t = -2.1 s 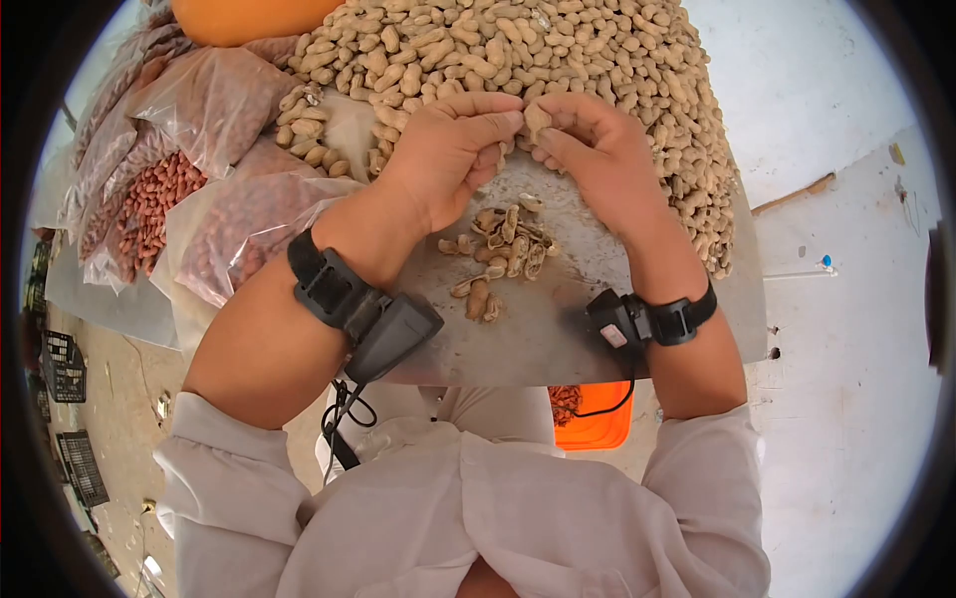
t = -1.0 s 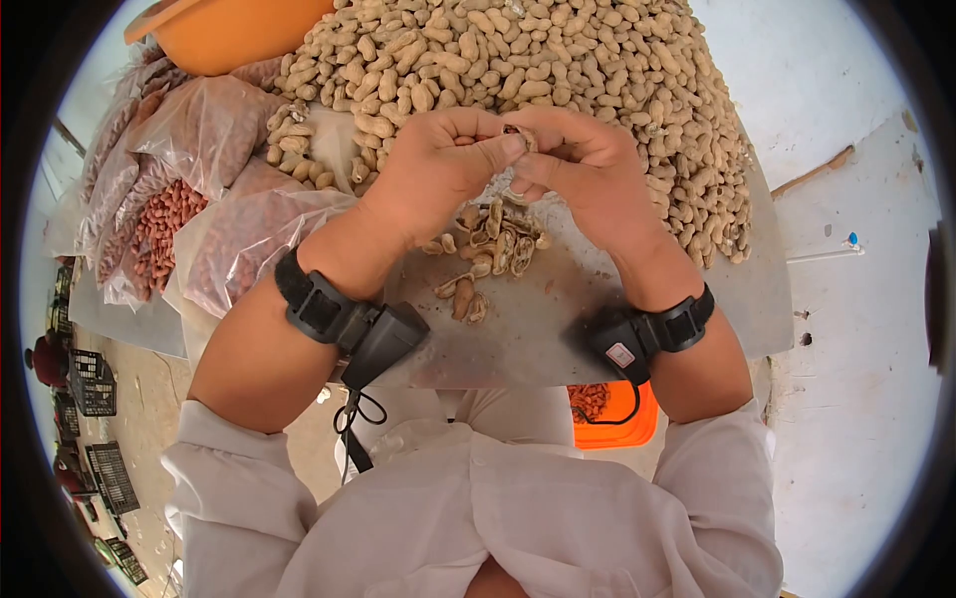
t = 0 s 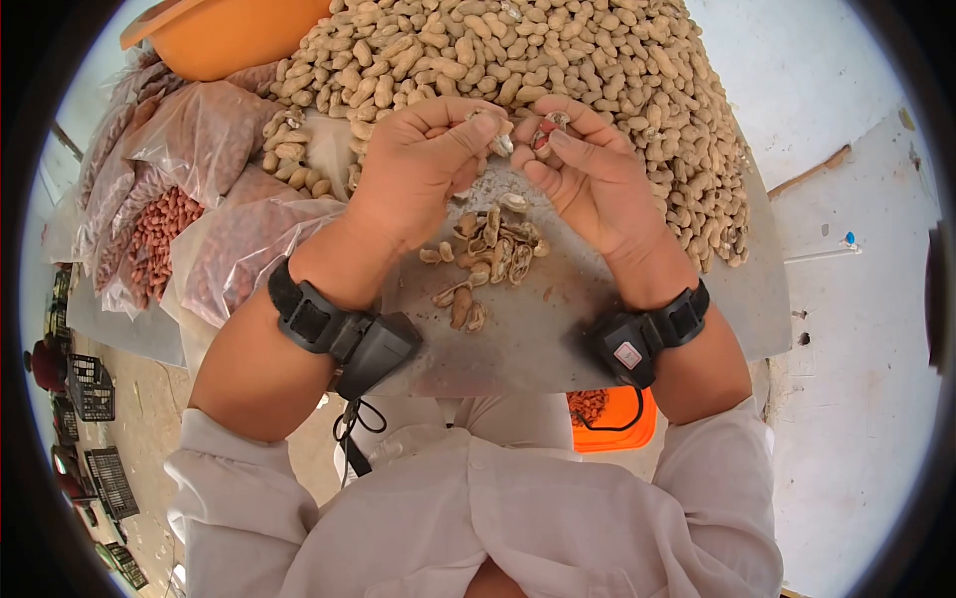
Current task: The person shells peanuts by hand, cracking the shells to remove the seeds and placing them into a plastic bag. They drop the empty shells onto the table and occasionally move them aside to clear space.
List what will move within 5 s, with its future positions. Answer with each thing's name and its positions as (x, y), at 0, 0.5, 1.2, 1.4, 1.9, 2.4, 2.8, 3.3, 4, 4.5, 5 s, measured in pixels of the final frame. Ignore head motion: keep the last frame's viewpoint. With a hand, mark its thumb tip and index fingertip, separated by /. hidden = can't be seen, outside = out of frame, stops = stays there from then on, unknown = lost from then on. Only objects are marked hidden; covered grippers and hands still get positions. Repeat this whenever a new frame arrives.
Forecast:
peanut pod: (550, 129) (539, 119) (597, 104) (701, 315) hidden hidden hidden hidden hidden hidden hidden
bunch of empty peanut shells: (490, 254) (490, 254) (490, 254) (490, 254) (490, 254) (490, 254) (458, 266) (450, 283) (486, 289) (500, 277) (809, 320)
handful of red peanut kernels: hidden (465, 177) (459, 163) (441, 143) (419, 90) hidden hidden hidden hidden hidden hidden
left hand: (492, 124)/(503, 116) (488, 143)/(492, 163) (475, 110)/(497, 131) (454, 94)/(474, 111) (423, 27)/(449, 41) (331, 58)/(347, 65) (329, 76)/(348, 83) (319, 86)/(342, 93) (315, 87)/(329, 111) stops
right hand: (561, 135)/(540, 104) (544, 134)/(531, 91) (609, 132)/(591, 82) (713, 329)/(697, 299) (698, 419)/(698, 402) (510, 356)/(497, 244) (432, 316)/(431, 202) (420, 330)/(406, 253) (457, 308)/(450, 279) (468, 288)/(476, 282) (783, 306)/(782, 306)

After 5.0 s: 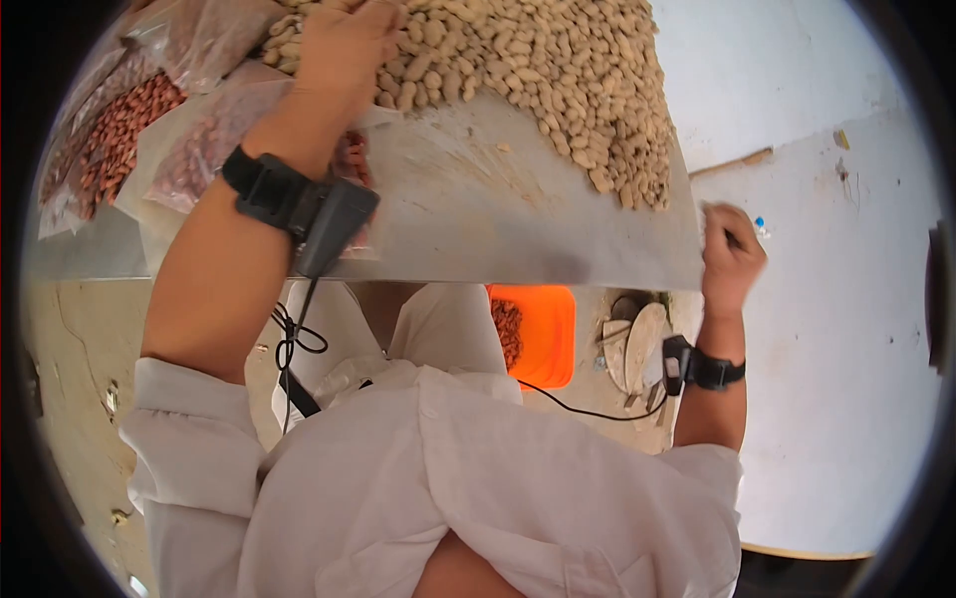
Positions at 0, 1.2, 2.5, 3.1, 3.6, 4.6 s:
clear plastic bag of peanut kernels: (224, 144) (224, 144) (291, 156) (282, 161) (285, 175) (280, 143)
left hand: outside/(398, 7) outside (340, 191)/(315, 186) (401, 174)/(392, 165) (342, 166)/(346, 145) (245, 140)/(259, 127)
right hand: (710, 221)/(709, 222) (588, 348)/(588, 345) (422, 189)/(418, 190) (440, 205)/(437, 200) (461, 196)/(444, 187) (397, 123)/(398, 122)

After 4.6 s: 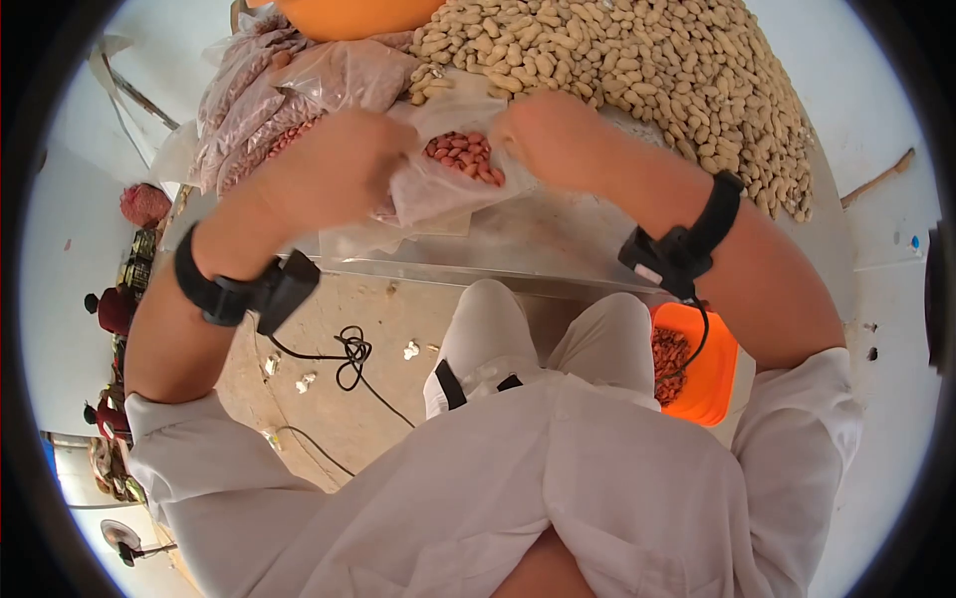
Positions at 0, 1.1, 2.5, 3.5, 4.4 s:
clear plastic bag of peanut kernels: (433, 164) (404, 153) stops
peanut pod: hidden hidden (627, 66) (622, 91) (622, 104)
left hand: (389, 160)/(398, 151) outside/(616, 5) (620, 69)/(627, 71) (620, 89)/(623, 92) (617, 91)/(617, 95)
right hand: (514, 143)/(517, 143) (583, 177)/(568, 162) (629, 72)/(621, 63) (632, 99)/(625, 87) (628, 98)/(620, 93)

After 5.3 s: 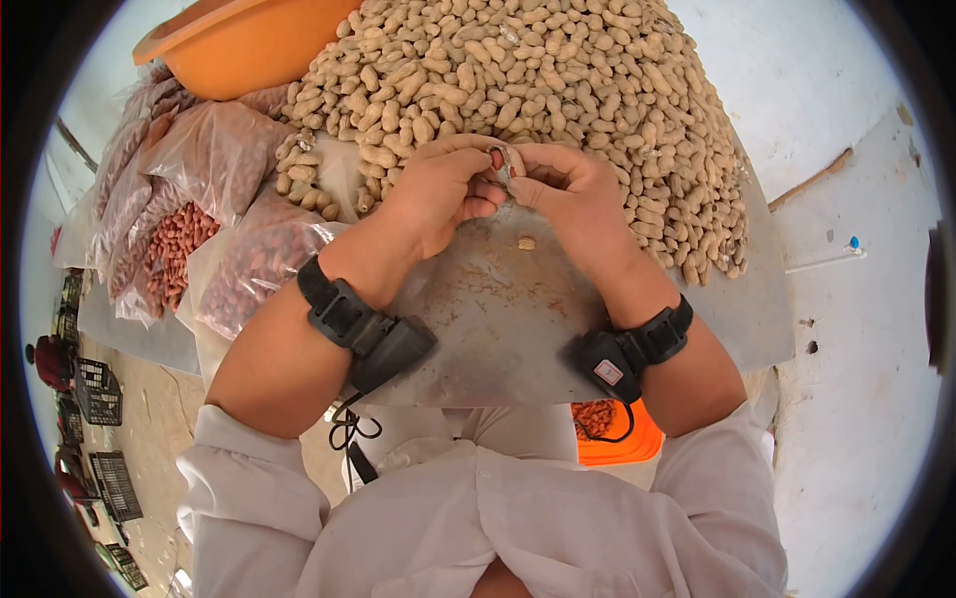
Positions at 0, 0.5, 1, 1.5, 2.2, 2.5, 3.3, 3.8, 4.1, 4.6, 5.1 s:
peanut pod: (506, 164) (498, 173) (528, 170) (514, 258) stops
peanut pod: hidden hidden hidden hidden (543, 161) (525, 145) (515, 162) (517, 158) (527, 156) (504, 166) (513, 169)
left hand: (490, 157)/(511, 155) (483, 162)/(510, 169) (483, 169)/(505, 167) (466, 138)/(486, 129) (502, 158)/(513, 148) (515, 154)/(524, 147) (520, 165)/(509, 169) (516, 162)/(508, 169) (510, 156)/(509, 161) (484, 157)/(494, 166) (502, 171)/(511, 183)
right hand: (515, 181)/(508, 163) (512, 192)/(504, 166) (528, 183)/(519, 164) (540, 186)/(536, 167) (560, 157)/(554, 145) (550, 151)/(543, 134) (525, 187)/(523, 195) (530, 173)/(525, 187) (543, 162)/(524, 176) (521, 177)/(514, 161) (524, 167)/(510, 156)

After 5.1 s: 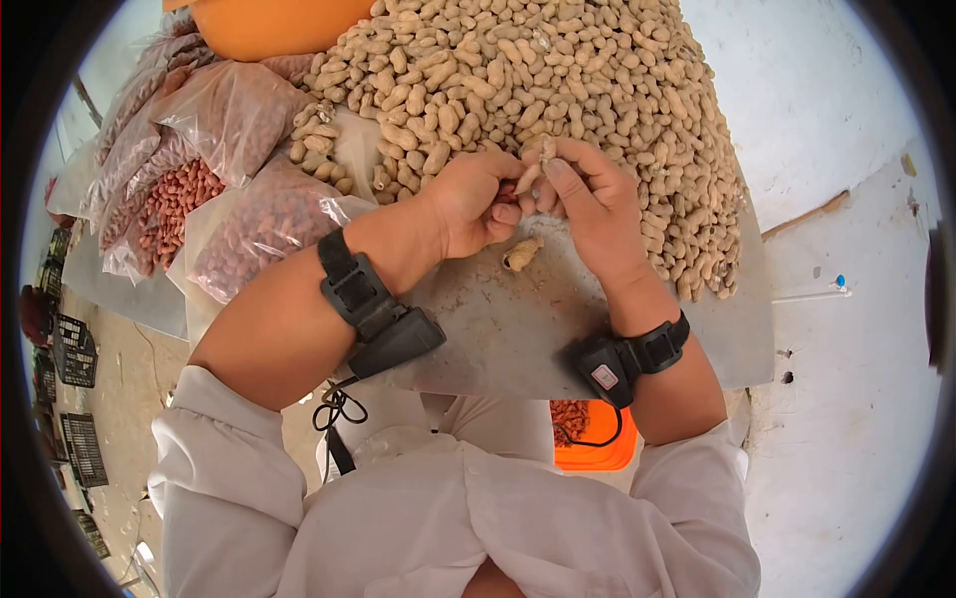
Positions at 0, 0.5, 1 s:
peanut pod: (535, 167) (517, 212) (467, 268)
left hand: (524, 168)/(532, 181) (484, 105)/(503, 112) (479, 103)/(499, 110)
right hand: (551, 167)/(537, 154) (528, 204)/(515, 200) (553, 167)/(537, 150)

